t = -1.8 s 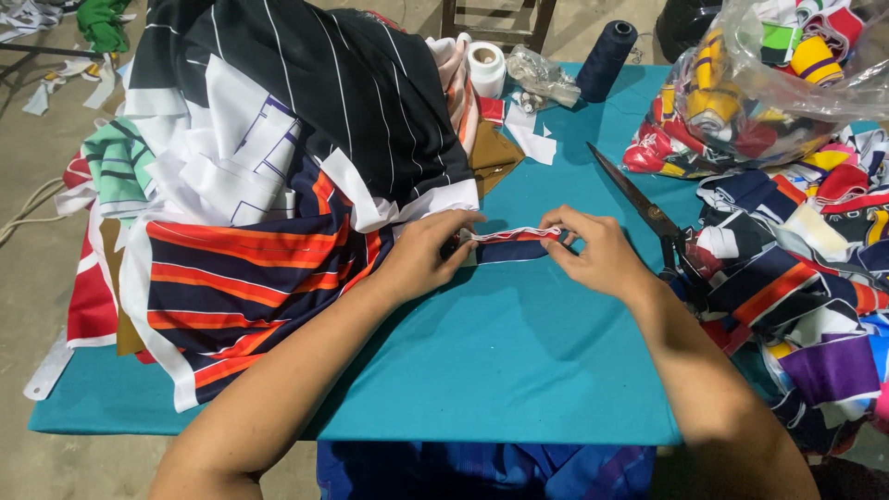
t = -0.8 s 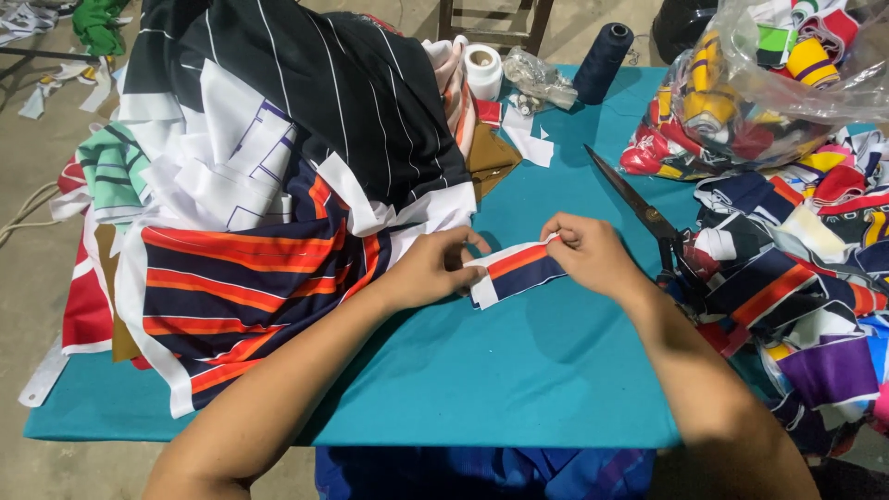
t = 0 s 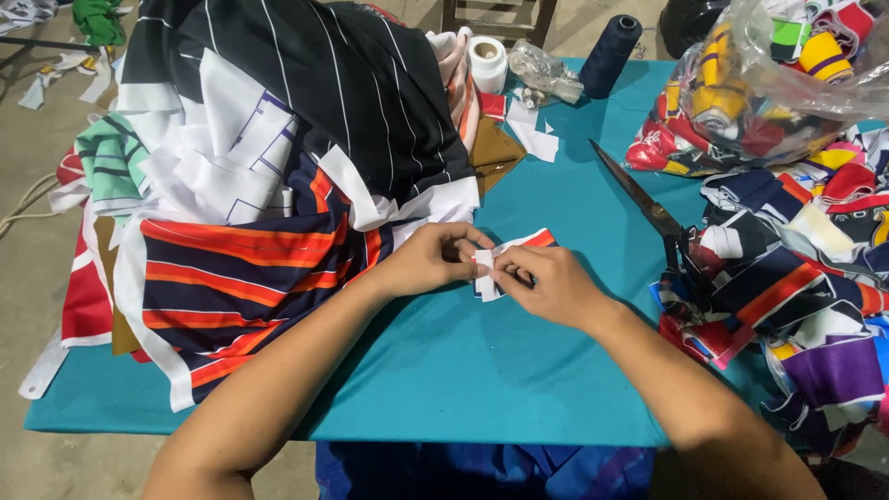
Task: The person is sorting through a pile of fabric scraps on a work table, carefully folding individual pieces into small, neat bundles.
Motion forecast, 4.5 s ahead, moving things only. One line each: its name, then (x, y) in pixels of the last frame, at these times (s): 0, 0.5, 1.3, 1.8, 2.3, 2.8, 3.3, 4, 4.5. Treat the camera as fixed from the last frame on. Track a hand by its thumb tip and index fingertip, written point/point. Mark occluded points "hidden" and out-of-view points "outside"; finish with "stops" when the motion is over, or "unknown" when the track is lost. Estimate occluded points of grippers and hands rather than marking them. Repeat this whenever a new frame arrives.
left hand: (487, 274)/(495, 253) (485, 273)/(497, 252) (481, 269)/(504, 243) (486, 267)/(498, 260) (488, 270)/(495, 264) (491, 271)/(491, 265) (485, 267)/(492, 248) (489, 262)/(490, 253) (476, 251)/(487, 247)
right hand: (496, 272)/(500, 277) (485, 285)/(499, 274) (495, 272)/(500, 278) (509, 271)/(503, 284) (519, 258)/(506, 266) (492, 277)/(491, 267) (511, 260)/(506, 257) (511, 271)/(487, 267) (531, 254)/(524, 246)

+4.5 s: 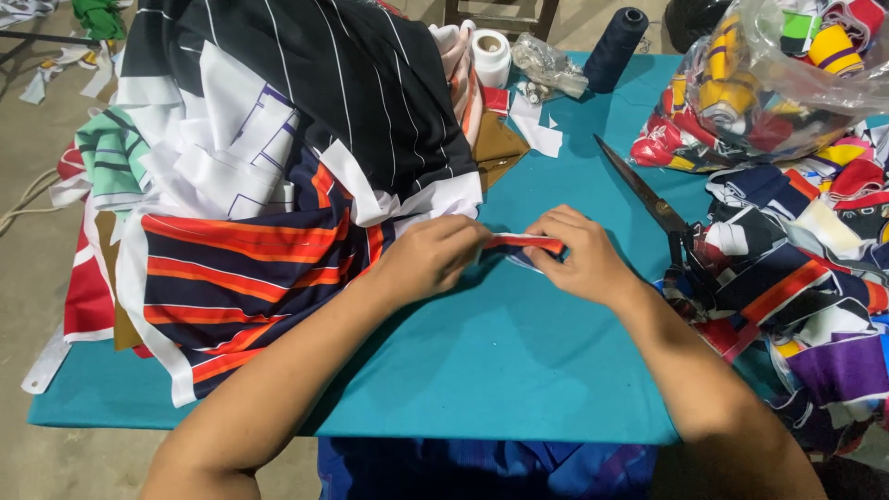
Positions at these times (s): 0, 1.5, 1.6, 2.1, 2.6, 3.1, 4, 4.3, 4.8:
navy, orange and white striped fabric strip: (517, 247) (507, 251) (508, 250) (508, 246) (520, 256) (520, 256) (502, 273) (497, 277) (501, 263)
left hand: (477, 246)/(487, 242) (480, 247)/(488, 240) (475, 248)/(484, 243) (474, 245)/(483, 229) (486, 277)/(494, 274) (489, 280)/(490, 281) (489, 269)/(496, 259) (488, 271)/(502, 235) (494, 273)/(500, 260)
right hand: (532, 249)/(525, 241) (543, 242)/(537, 251) (548, 240)/(538, 248) (542, 243)/(535, 242) (558, 231)/(553, 223) (552, 226)/(544, 217) (526, 241)/(531, 234) (511, 269)/(511, 264) (504, 256)/(506, 246)

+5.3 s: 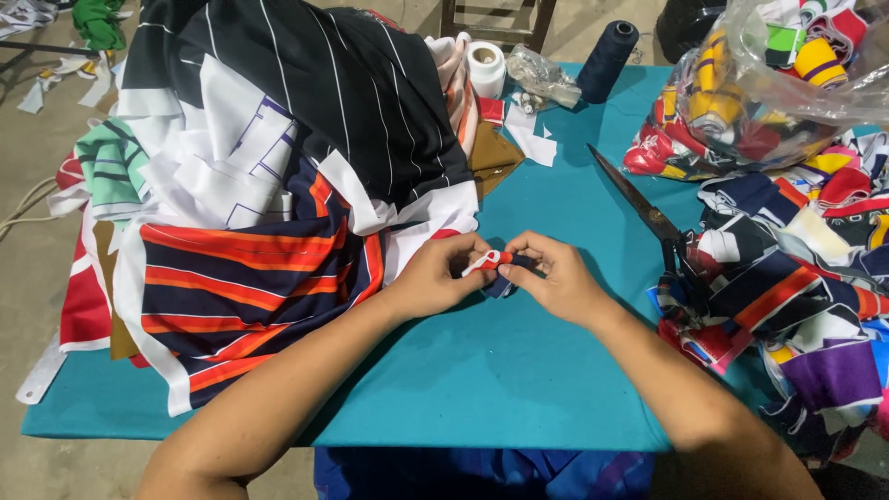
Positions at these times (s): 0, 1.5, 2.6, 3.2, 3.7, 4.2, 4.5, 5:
navy, orange and white striped fabric strip: (497, 269) (496, 261) (488, 258) (491, 266) (502, 258) (538, 208) (556, 196) (594, 198)
left hand: (491, 277)/(494, 268) (486, 270)/(492, 252) (485, 268)/(482, 264) (484, 278)/(487, 267) (492, 270)/(497, 261) (548, 220)/(553, 211) (565, 205)/(567, 199) (556, 185)/(561, 192)
right hand: (504, 269)/(503, 261) (504, 272)/(497, 245) (505, 266)/(509, 258) (494, 277)/(497, 264) (503, 270)/(505, 257) (563, 221)/(561, 213) (581, 208)/(581, 196) (617, 204)/(622, 221)

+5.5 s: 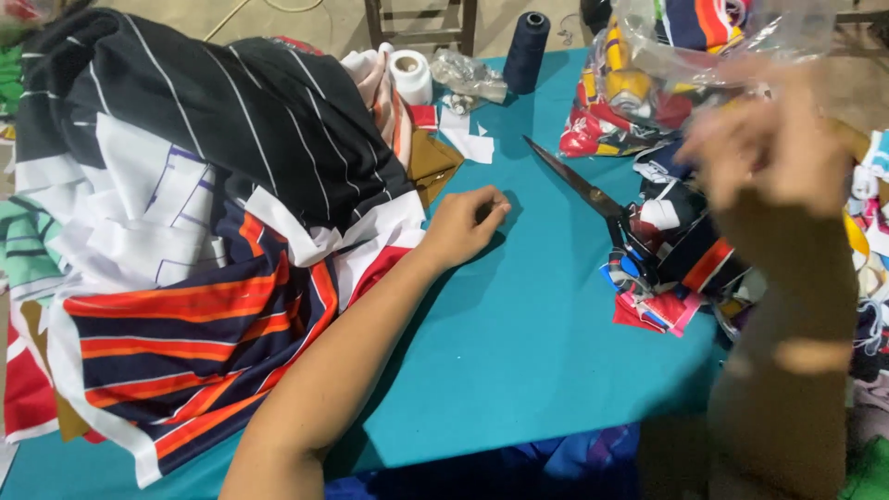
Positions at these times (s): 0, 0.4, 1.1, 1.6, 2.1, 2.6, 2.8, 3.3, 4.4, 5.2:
navy fabric strip with white edging: (664, 158) (664, 158) (664, 158) (664, 158) (664, 158) (664, 158) (664, 158) (674, 161) (462, 279) (447, 276)
left hand: (507, 207)/(504, 218) (511, 218)/(512, 223) (696, 349)/(698, 348) (703, 301)/(708, 303) (739, 318)/(701, 296) (713, 310)/(677, 291) (688, 256)/(690, 256) (680, 200)/(706, 168) (450, 271)/(441, 285) (441, 278)/(433, 274)
right hand: (734, 123)/(713, 87) (670, 350)/(649, 349) (726, 363)/(763, 254) (758, 353)/(796, 295) (865, 321)/(739, 240) (771, 315)/(705, 253) (736, 327)/(733, 274) (722, 233)/(743, 231) (651, 230)/(654, 218) (458, 254)/(450, 253)

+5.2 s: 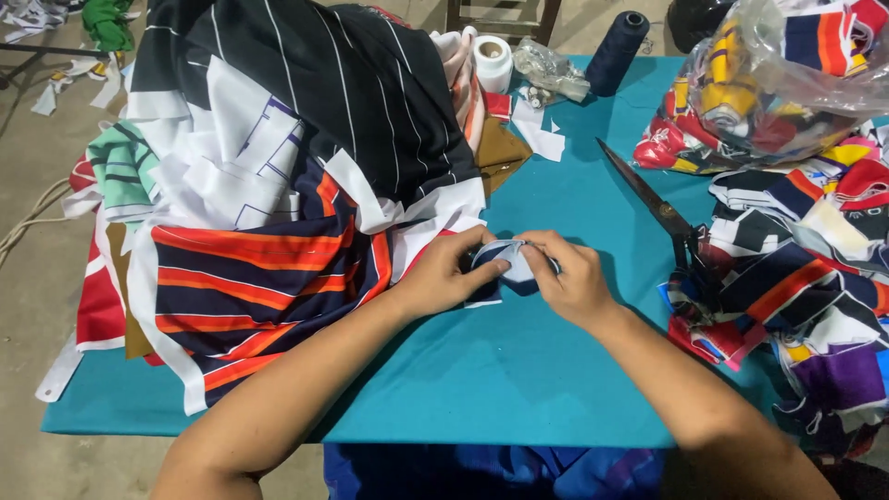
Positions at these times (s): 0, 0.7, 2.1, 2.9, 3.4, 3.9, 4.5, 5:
navy fabric strip with white edging: (503, 267) (518, 253) (512, 243) (535, 252) (547, 251) (545, 246) (536, 246) (539, 251)
left hand: (506, 266)/(497, 261) (492, 238)/(498, 244) (472, 233)/(469, 237) (484, 270)/(489, 266) (481, 278)/(480, 281) (477, 271)/(476, 278) (481, 267)/(470, 275) (479, 268)/(478, 270)
right hand: (524, 246)/(516, 243) (573, 215)/(554, 213) (591, 230)/(572, 240) (603, 214)/(608, 209) (607, 220)/(619, 188) (560, 309)/(536, 277) (604, 273)/(611, 224) (574, 249)/(576, 219)

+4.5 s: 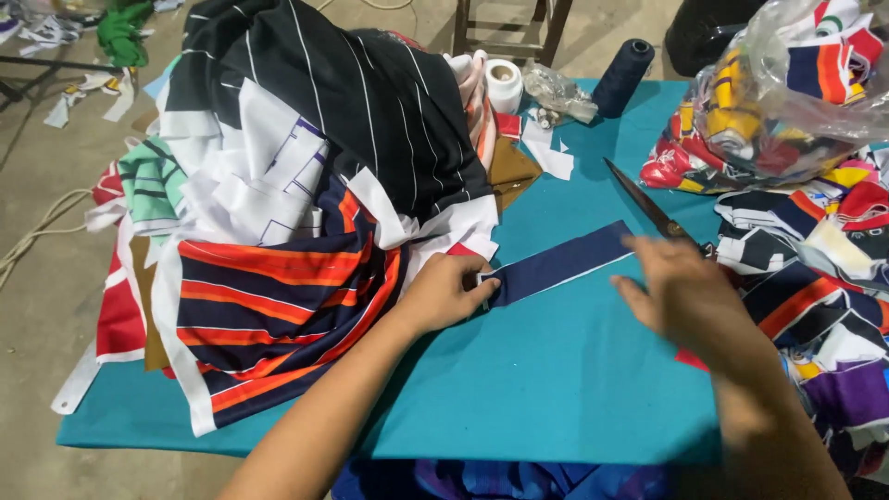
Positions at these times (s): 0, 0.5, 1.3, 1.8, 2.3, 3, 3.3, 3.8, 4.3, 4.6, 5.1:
left hand: (497, 283)/(486, 290) (495, 283)/(494, 286) (505, 289)/(503, 293) (501, 283)/(504, 289) (504, 281)/(505, 288) (506, 278)/(503, 280) (507, 271)/(504, 278) (501, 268)/(502, 276) (500, 261)/(501, 268) (501, 269)/(501, 275) (500, 260)/(504, 273)
right hand: (618, 289)/(624, 242) (589, 266)/(591, 236) (548, 316)/(550, 271) (554, 278)/(544, 288) (529, 263)/(528, 256) (517, 272)/(506, 275) (522, 258)/(512, 270) (544, 245)/(540, 216) (531, 262)/(561, 293) (513, 268)/(527, 278) (513, 290)/(527, 288)

